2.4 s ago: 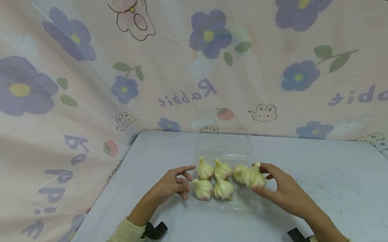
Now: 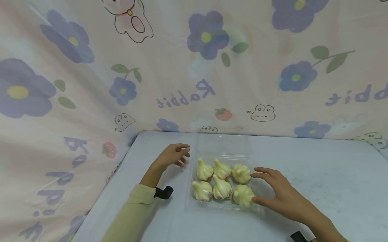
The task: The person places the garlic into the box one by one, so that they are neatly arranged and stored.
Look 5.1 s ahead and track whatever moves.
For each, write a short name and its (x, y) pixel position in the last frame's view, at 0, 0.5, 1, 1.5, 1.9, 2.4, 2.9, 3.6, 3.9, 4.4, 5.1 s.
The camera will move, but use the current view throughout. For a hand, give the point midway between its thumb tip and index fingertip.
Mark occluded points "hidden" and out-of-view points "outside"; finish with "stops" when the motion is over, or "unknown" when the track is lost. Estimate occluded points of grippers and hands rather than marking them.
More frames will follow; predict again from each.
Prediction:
clear plastic clamshell box: (224, 174) (224, 174) (224, 174) (224, 174) (223, 173) (223, 173) (223, 171) (225, 165) (225, 165) (224, 159) (223, 162)
left hand: (192, 150) (199, 143) (200, 142) (200, 141) (199, 138) (199, 136) (199, 134) (197, 116) (196, 113) (194, 112) (193, 123)

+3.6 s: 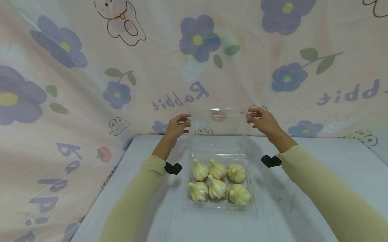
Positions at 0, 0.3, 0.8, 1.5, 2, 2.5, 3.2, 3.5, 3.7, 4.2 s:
left hand: (192, 118) (191, 114) (188, 114) (187, 125) (186, 148) (185, 169) (186, 178) (189, 178) stops
right hand: (250, 113) (250, 111) (252, 110) (258, 123) (262, 147) (263, 167) (262, 179) (262, 178) stops

